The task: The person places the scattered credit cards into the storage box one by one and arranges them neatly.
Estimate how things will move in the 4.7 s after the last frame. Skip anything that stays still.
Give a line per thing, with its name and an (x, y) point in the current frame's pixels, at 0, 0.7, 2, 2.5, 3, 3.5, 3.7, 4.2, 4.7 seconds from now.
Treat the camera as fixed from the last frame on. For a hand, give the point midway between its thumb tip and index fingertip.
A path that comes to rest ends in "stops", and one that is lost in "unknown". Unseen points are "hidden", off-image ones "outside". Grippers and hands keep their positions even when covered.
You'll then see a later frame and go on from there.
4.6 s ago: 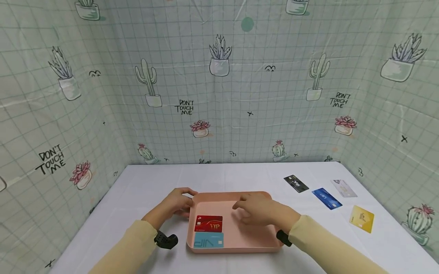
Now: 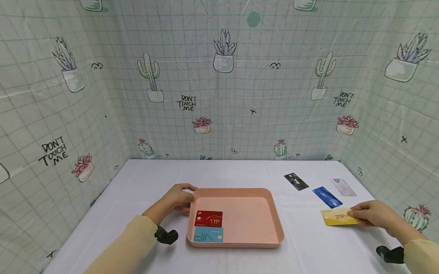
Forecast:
yellow card: hidden (333, 213) (313, 200) (302, 197) (290, 195) (272, 191) (262, 190) (245, 191) (234, 197)

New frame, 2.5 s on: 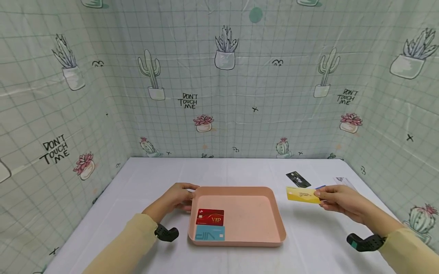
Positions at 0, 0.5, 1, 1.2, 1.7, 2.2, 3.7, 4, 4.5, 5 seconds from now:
yellow card: (304, 196) (292, 194) (274, 190) (263, 189) (246, 189) (235, 196) (212, 203) stops
right hand: (314, 193) (303, 190) (285, 187) (275, 186) (257, 186) (247, 192) (228, 195) (230, 194) (235, 192) (246, 189)

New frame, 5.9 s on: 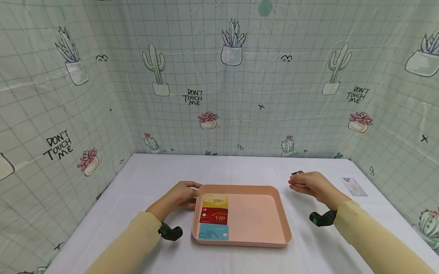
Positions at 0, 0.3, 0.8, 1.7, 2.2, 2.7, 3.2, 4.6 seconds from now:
black VIP card: (298, 173) (298, 173) (298, 173) (302, 181) (301, 183) (300, 184) (297, 179) (274, 178)
right hand: (291, 178) (299, 179) (310, 182) (305, 188) (304, 189) (304, 188) (300, 185) (277, 184)

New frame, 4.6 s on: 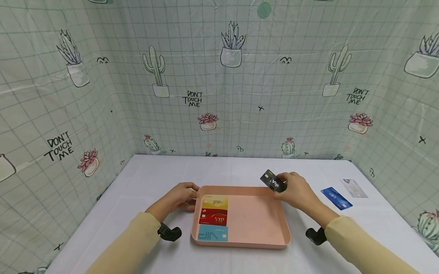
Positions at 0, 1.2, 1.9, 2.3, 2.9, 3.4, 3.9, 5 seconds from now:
black VIP card: (273, 182) (262, 206) (263, 228) (266, 234) stops
right hand: (276, 186) (267, 209) (268, 229) (271, 234) (271, 234) (271, 232) (273, 217) (303, 200)

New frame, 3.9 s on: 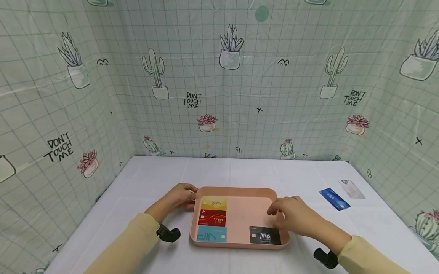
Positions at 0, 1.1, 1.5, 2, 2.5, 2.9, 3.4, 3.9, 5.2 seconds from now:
dark blue VIP card: (334, 199) (334, 199) (334, 199) (332, 196) (329, 196) (327, 196) (326, 193) (318, 186) (285, 190)
right hand: (271, 218) (301, 201) (317, 196) (333, 198) unknown

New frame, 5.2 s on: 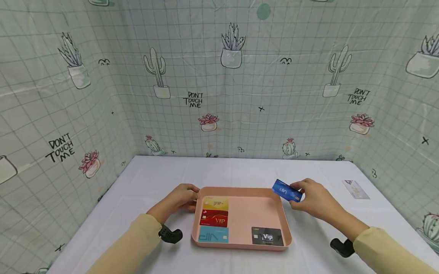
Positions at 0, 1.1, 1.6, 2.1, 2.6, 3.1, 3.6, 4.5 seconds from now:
dark blue VIP card: (287, 191) (266, 205) (265, 212) (265, 218) stops
right hand: (291, 195) (271, 207) (269, 213) (269, 218) (270, 216) (272, 210) (277, 204) (298, 190)

